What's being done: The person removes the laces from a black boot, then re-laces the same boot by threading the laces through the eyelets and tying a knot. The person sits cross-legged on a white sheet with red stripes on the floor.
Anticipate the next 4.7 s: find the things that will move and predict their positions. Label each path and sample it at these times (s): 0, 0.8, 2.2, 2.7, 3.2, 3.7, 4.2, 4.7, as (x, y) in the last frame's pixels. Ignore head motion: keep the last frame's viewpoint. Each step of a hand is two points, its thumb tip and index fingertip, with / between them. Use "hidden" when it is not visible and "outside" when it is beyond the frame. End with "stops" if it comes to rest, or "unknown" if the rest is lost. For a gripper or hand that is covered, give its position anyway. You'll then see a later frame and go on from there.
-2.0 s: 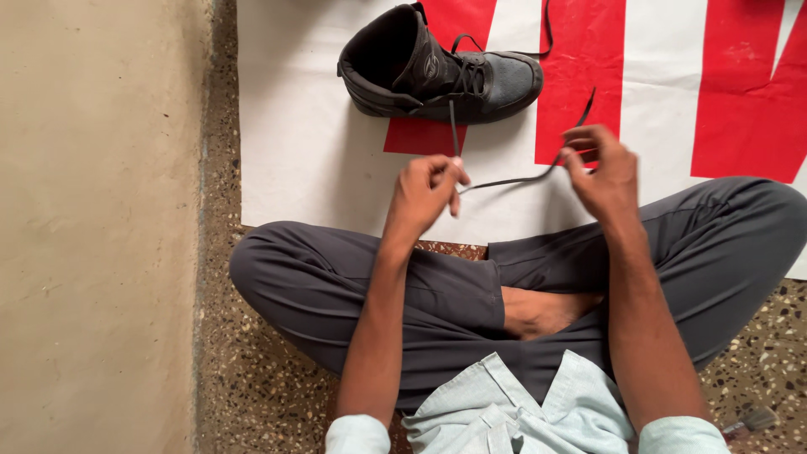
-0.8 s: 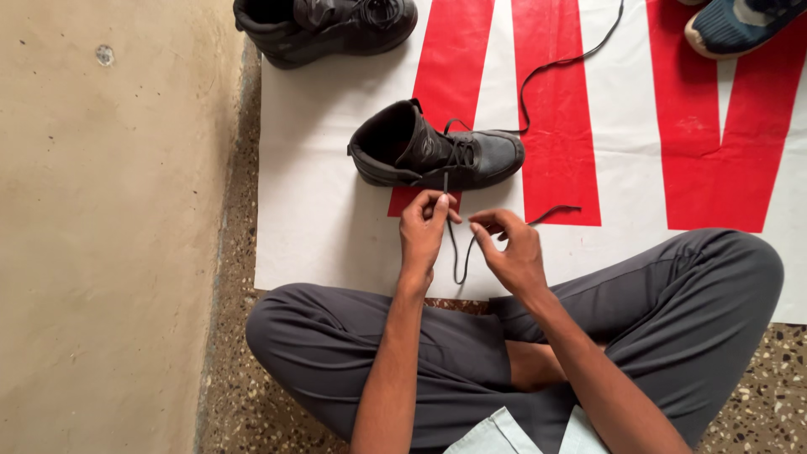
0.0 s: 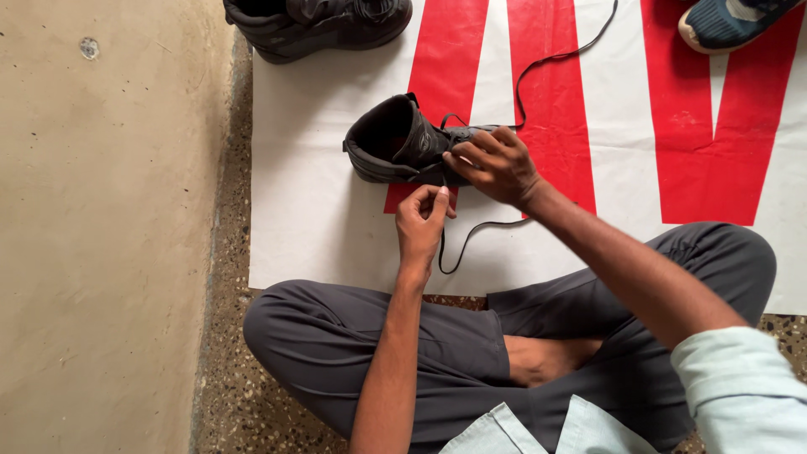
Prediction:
black ankle boot: (426, 148) (433, 151) (438, 160) (435, 171) (431, 176) (437, 172) (437, 169) (439, 175)
left hand: (445, 189)/(452, 204) (446, 198)/(450, 204) (422, 183)/(399, 160) (428, 199)/(406, 198) (456, 209)/(451, 210) (458, 206)/(453, 200) (452, 205)/(444, 186) (453, 193)/(448, 180)
right hand: (456, 158)/(448, 155) (461, 152)/(466, 147) (461, 173)/(458, 166) (458, 172)/(458, 164) (455, 171)/(449, 168) (454, 169)/(449, 165) (447, 168)/(449, 166) (456, 173)/(455, 175)

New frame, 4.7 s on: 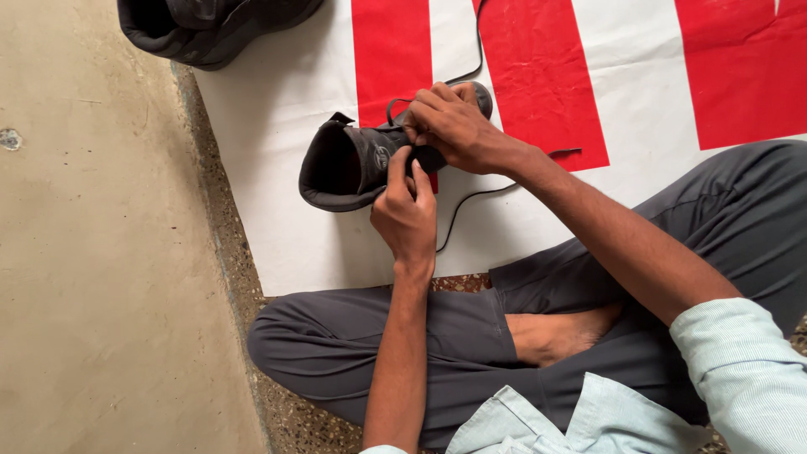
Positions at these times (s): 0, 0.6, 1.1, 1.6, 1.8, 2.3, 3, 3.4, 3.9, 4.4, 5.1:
black ankle boot: (390, 151) (386, 148) (385, 144) (385, 143) (385, 143) (378, 143) stops
black shoelace: (412, 146) (415, 144) (410, 151) (402, 152) (403, 155) (407, 147) (406, 148) (409, 144) (407, 133) (394, 143) (392, 157)
left hand: (416, 164)/(407, 150) (405, 145)/(416, 139) (399, 168)/(388, 150) (392, 171)/(390, 159) (393, 171)/(391, 159) (402, 166)/(399, 154) (404, 158)/(397, 144) (400, 167)/(396, 157) (402, 160)/(397, 155) (394, 163)/(390, 156) (392, 174)/(383, 164)
right hand: (422, 132)/(419, 137) (425, 158)/(422, 146) (416, 159)/(421, 149) (409, 155)/(413, 139) (409, 156)/(416, 148) (410, 154)/(410, 155) (410, 163)/(411, 153) (410, 160)/(412, 157) (410, 150)/(413, 144) (410, 173)/(404, 150) (408, 170)/(403, 152)

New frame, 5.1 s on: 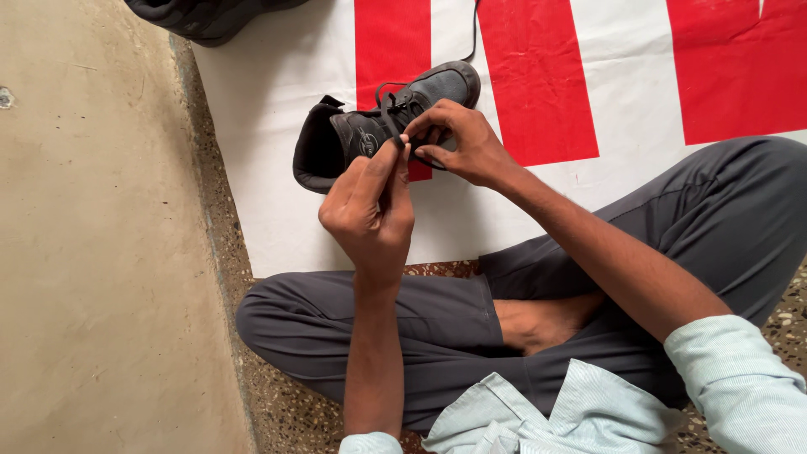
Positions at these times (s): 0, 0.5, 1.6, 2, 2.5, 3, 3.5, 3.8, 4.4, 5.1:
black shoelace: (401, 139) (418, 140) (438, 133) (439, 135) (429, 150) (427, 135) (417, 138) (422, 115) (476, 151) (451, 134)
left hand: (403, 152)/(395, 140) (421, 158)/(412, 145) (411, 154)/(399, 149) (410, 154)/(401, 147) (411, 149)/(402, 146) (404, 150)/(397, 144) (399, 150)/(392, 142) (394, 153)/(385, 148) (398, 154)/(391, 150) (411, 158)/(406, 154)
right hand: (416, 154)/(411, 136) (417, 147)/(407, 137) (433, 136)/(435, 132) (427, 141)/(437, 132) (431, 154)/(440, 148) (436, 141)/(425, 132) (415, 138)/(414, 129) (414, 124)/(414, 121) (486, 185)/(491, 184) unknown

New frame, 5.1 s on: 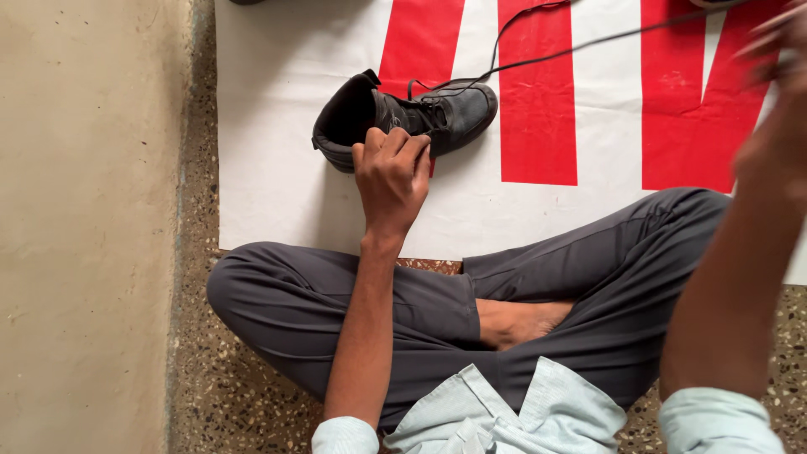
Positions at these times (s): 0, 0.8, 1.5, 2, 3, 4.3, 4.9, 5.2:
black ankle boot: (403, 121) (392, 114) (387, 119) (396, 118) stops
black shoelace: (465, 136) (442, 121) (428, 114) (434, 126) (427, 121) (422, 133) (437, 123) (433, 122)
left hand: (430, 146)/(428, 140) (419, 140)/(416, 131) (421, 143)/(417, 132) (435, 160)/(430, 151) (421, 125)/(432, 125) (407, 122)/(425, 119) (462, 150)/(471, 156) (446, 146)/(458, 161)

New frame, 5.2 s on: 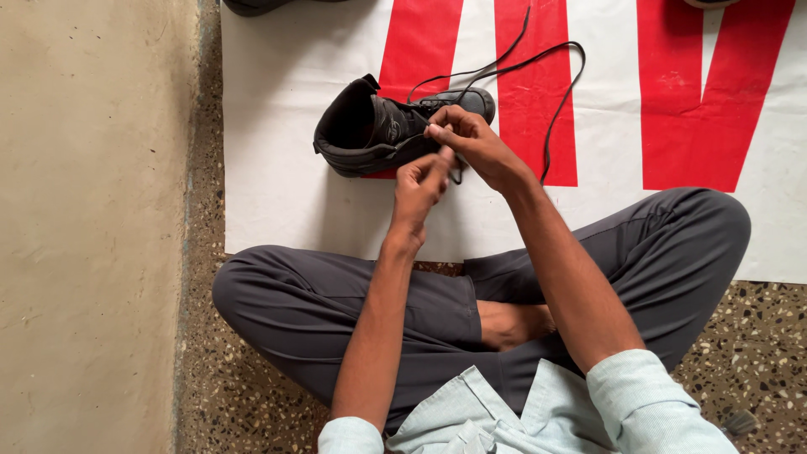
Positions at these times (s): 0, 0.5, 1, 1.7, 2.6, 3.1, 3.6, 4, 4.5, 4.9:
black shoelace: (435, 130) (431, 146) (431, 151) (442, 149) (439, 139) (430, 164) (443, 162) (434, 143) (433, 145) (429, 157)
left hand: (447, 154)/(459, 168) (411, 138)/(432, 138) (424, 143)/(433, 153) (451, 164)/(449, 169) (421, 143)/(435, 136) (423, 146)/(434, 155) (442, 174)/(449, 183) (453, 180)/(458, 189) (420, 150)/(438, 145) (418, 147)/(438, 144)
right hand: (435, 130)/(433, 134) (435, 159)/(442, 159) (448, 171)/(444, 175) (471, 122)/(452, 138) (447, 149)/(443, 156) (440, 190)/(433, 191) (468, 158)/(452, 156) (440, 143)/(431, 148) (439, 154)/(435, 155) (437, 172)/(435, 174)

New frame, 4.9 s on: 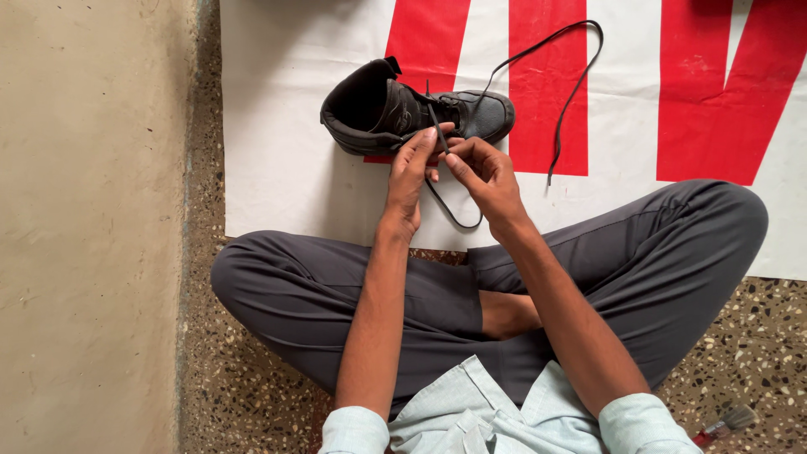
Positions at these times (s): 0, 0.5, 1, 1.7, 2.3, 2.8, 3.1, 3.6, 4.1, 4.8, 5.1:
black shoelace: (443, 144) (437, 159) (437, 159) (438, 154) (446, 154) (484, 155) (482, 176) (485, 190) (484, 186) (452, 158) (451, 153)
left hand: (431, 132)/(452, 129) (438, 135)/(454, 134) (437, 138)/(452, 154) (438, 137)/(450, 145) (444, 147)/(453, 165) (477, 171)/(485, 182) (475, 199)/(475, 208) (443, 162)/(440, 164) (446, 149)/(436, 135) (452, 151)/(442, 151) (455, 148)/(444, 151)
right hand: (451, 160)/(448, 162) (444, 177)/(448, 184) (446, 174)/(446, 179) (457, 124)/(441, 104) (455, 120)/(445, 90) (485, 147)/(471, 144) (502, 141)/(484, 142) (527, 164)/(528, 156) (497, 180)/(499, 173) (482, 172)/(480, 165) (478, 161)/(477, 155)

